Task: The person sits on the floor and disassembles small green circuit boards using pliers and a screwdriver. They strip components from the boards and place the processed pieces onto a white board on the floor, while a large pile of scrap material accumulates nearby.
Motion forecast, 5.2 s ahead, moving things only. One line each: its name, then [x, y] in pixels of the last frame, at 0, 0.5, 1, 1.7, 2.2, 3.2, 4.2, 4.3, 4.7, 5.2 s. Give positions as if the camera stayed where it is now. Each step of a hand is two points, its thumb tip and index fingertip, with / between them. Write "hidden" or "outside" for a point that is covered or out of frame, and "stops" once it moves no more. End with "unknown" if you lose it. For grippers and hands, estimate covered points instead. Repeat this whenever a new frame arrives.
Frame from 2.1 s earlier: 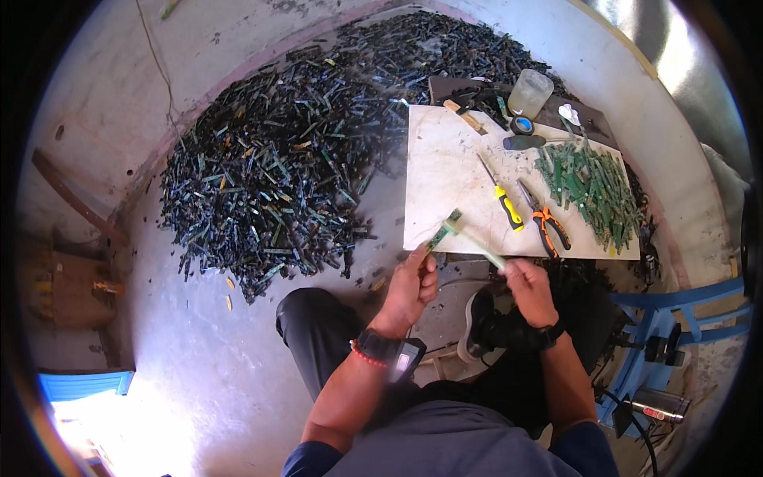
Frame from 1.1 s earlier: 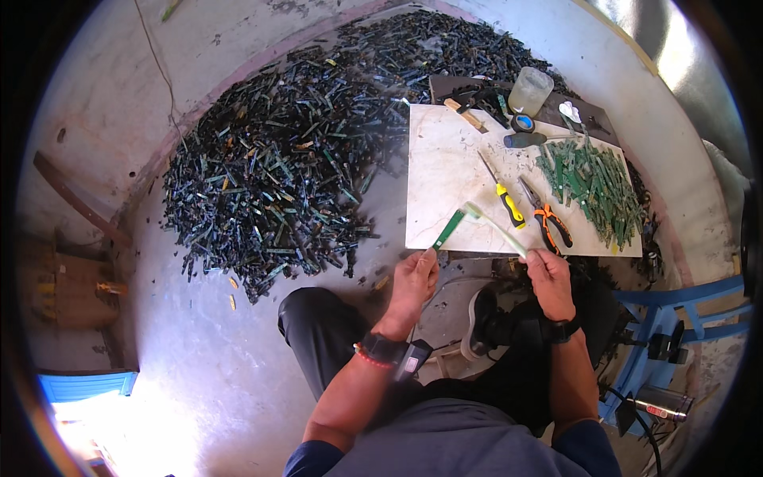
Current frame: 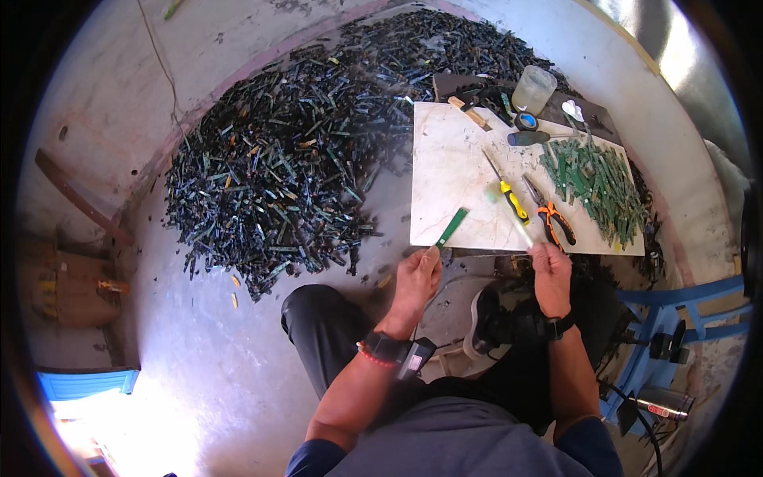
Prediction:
pale green toothbrush: [514, 221] [455, 224] [466, 221] [510, 197] [483, 235] [463, 255] [474, 253] [487, 242] [474, 250] [469, 250]
green circuit board strip: [452, 228] [477, 239] [466, 244] [458, 251] [433, 230] [434, 235] [443, 231] stops
left hand: [437, 250]/[437, 267] [453, 259]/[456, 278] [472, 284]/[467, 302] [426, 248]/[437, 275] [401, 239]/[419, 260] [406, 242]/[422, 264] [427, 253]/[428, 269] stops
right hand: [537, 245]/[530, 253] [462, 267]/[462, 267] [483, 252]/[481, 255] [522, 234]/[512, 237] [501, 264]/[500, 266] [489, 277]/[489, 281] [501, 273]/[499, 278] [508, 264]/[506, 269] [506, 267]/[506, 271] [499, 269]/[499, 273]

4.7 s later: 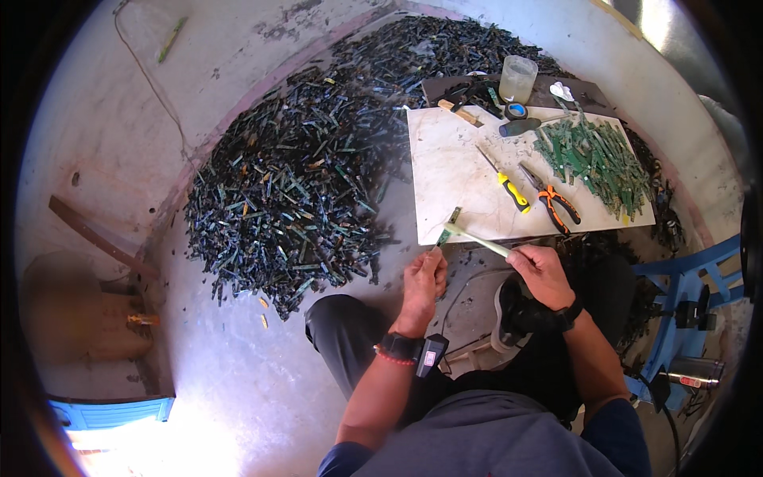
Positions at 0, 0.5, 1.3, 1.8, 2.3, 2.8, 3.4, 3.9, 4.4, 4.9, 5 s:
pale green toothbrush: [483, 242] [478, 242] [508, 206] [509, 206] [507, 219] [581, 183] [667, 197] [644, 172] [651, 177] [573, 114] [565, 102]
green circuit board strip: [448, 228] [451, 227] [464, 231] [493, 259] [497, 261] [542, 217] hidden hidden hidden hidden hidden
left hand: [437, 251]/[441, 266] [439, 249]/[443, 266] [447, 258]/[448, 275] [469, 278]/[465, 295] [476, 278]/[471, 297] [481, 280]/[472, 298] [474, 281]/[465, 298] [466, 282]/[459, 294] stops
right hand: [515, 254]/[516, 258] [509, 256]/[511, 261] [515, 231]/[513, 233] [515, 237]/[511, 241] [517, 250]/[516, 259] [576, 212]/[567, 217] [654, 196]/[649, 195] [636, 174]/[631, 177] [645, 192]/[638, 186] [575, 141]/[573, 143] [571, 129]/[568, 130]

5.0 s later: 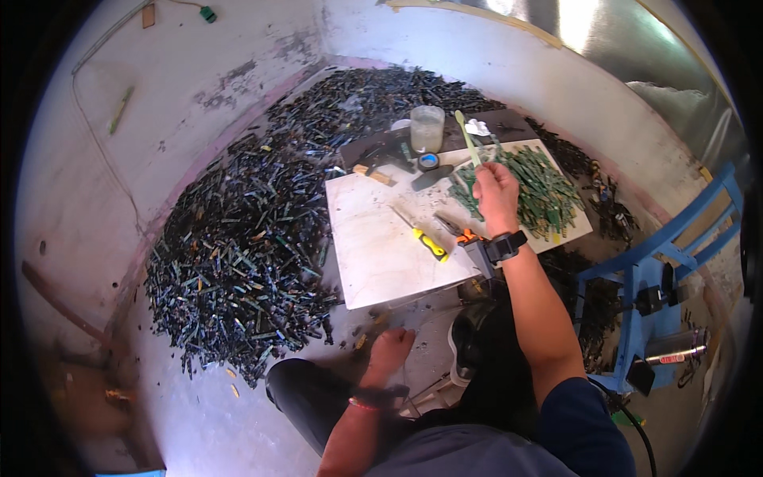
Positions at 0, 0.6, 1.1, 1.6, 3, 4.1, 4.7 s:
pale green toothbrush: [470, 143] [437, 130] [440, 128] [436, 121] hidden hidden [429, 123]
black-cased circuit board strip: hidden hidden hidden hidden hidden [335, 328] [317, 334]
left hand: [412, 332]/[404, 340] [414, 333]/[407, 342] [414, 330]/[407, 340] [388, 327]/[387, 336] [330, 312]/[350, 319] [343, 325]/[357, 328] [330, 331]/[343, 334]
right hand: [479, 168]/[477, 170] [465, 133]/[459, 131] [473, 124]/[462, 122] [478, 111]/[468, 110] [424, 364]/[424, 356] [426, 358]/[425, 349] [413, 357]/[416, 353]

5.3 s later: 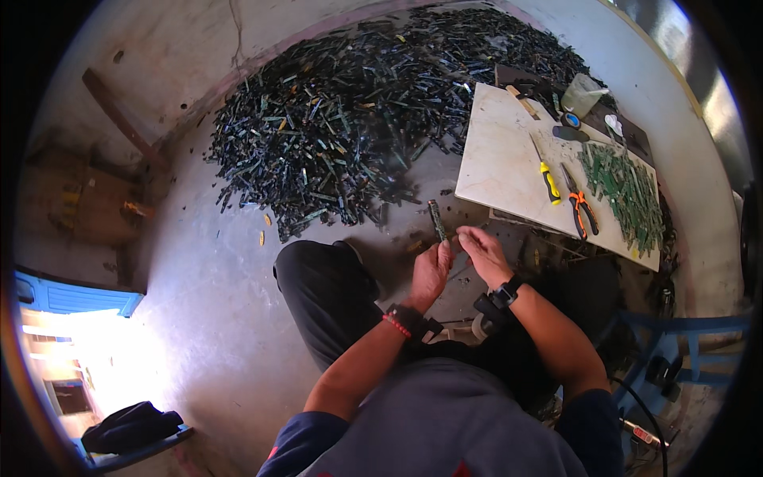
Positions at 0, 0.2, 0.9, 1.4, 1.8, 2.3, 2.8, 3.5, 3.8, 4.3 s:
black-cased circuit board strip: [438, 223] [461, 239] [472, 259] [479, 257] [481, 258] [465, 267] [468, 261] [462, 259] stops
orange and black pliers: [577, 200] [577, 200] [577, 200] [577, 200] [577, 200] [577, 200] [576, 198] [586, 210] [500, 287] [488, 297]
left hand: [446, 242]/[450, 260] [468, 268]/[463, 274] [473, 282]/[466, 281] [477, 282]/[463, 289] [479, 284]/[464, 294] [467, 268]/[472, 288] [466, 268]/[463, 292] [468, 268]/[461, 288] stops
right hand: [461, 237]/[458, 236] [457, 240]/[456, 241] [482, 253]/[460, 245] [495, 240]/[470, 239] [498, 242]/[472, 243] [477, 256]/[459, 260] [579, 209]/[593, 201] [583, 217]/[569, 220] [504, 308]/[488, 301] [492, 311]/[476, 313]

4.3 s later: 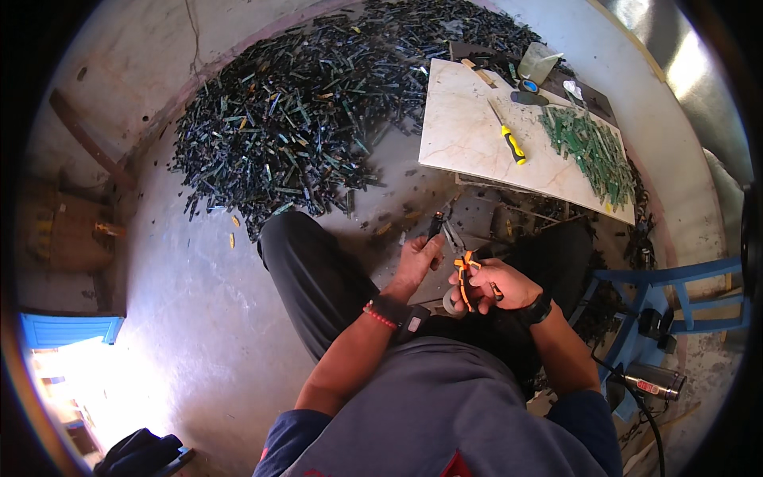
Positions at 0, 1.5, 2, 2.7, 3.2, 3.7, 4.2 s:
left hand: [441, 236]/[438, 256] [440, 243]/[440, 255] [438, 244]/[440, 257] [444, 245]/[438, 260] [443, 237]/[438, 262] [430, 226]/[428, 263] [423, 223]/[425, 255]
right hand: [472, 276]/[455, 280] [460, 280]/[445, 282] [466, 273]/[444, 280] [464, 277]/[456, 283] [464, 275]/[467, 283] [453, 277]/[458, 276] [451, 275]/[462, 270]

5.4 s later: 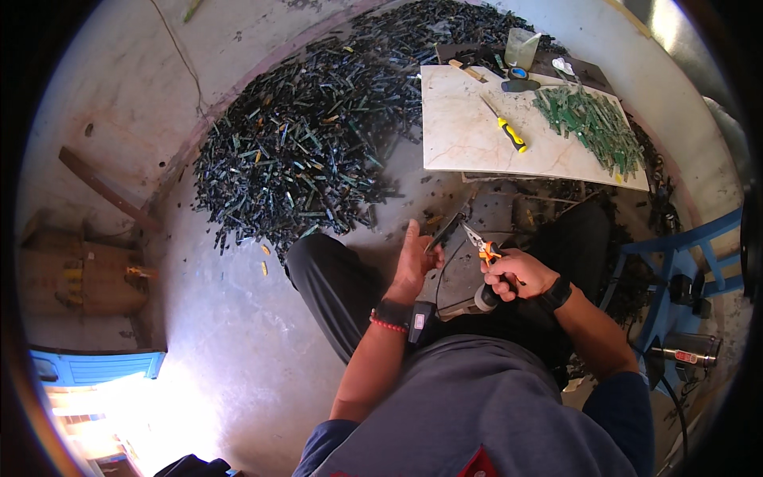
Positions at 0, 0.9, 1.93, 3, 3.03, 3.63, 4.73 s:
black-cased circuit board strip: [446, 231] [440, 243] [441, 244] [439, 259] [440, 260] [440, 258] [443, 242]
orange and black pliers: [488, 252] [477, 272] [475, 278] [475, 297] [475, 298] [480, 291] [468, 278]
left hand: [411, 222]/[438, 246] [429, 230]/[438, 238] [440, 233]/[441, 240] [444, 235]/[444, 262] [450, 238]/[447, 265] [439, 226]/[454, 258] [443, 236]/[454, 252]
right hand: [491, 272]/[488, 270] [480, 278]/[475, 288] [477, 288]/[474, 298] [487, 309]/[491, 295] [488, 309]/[491, 294] [492, 316]/[489, 311] [479, 308]/[466, 302]

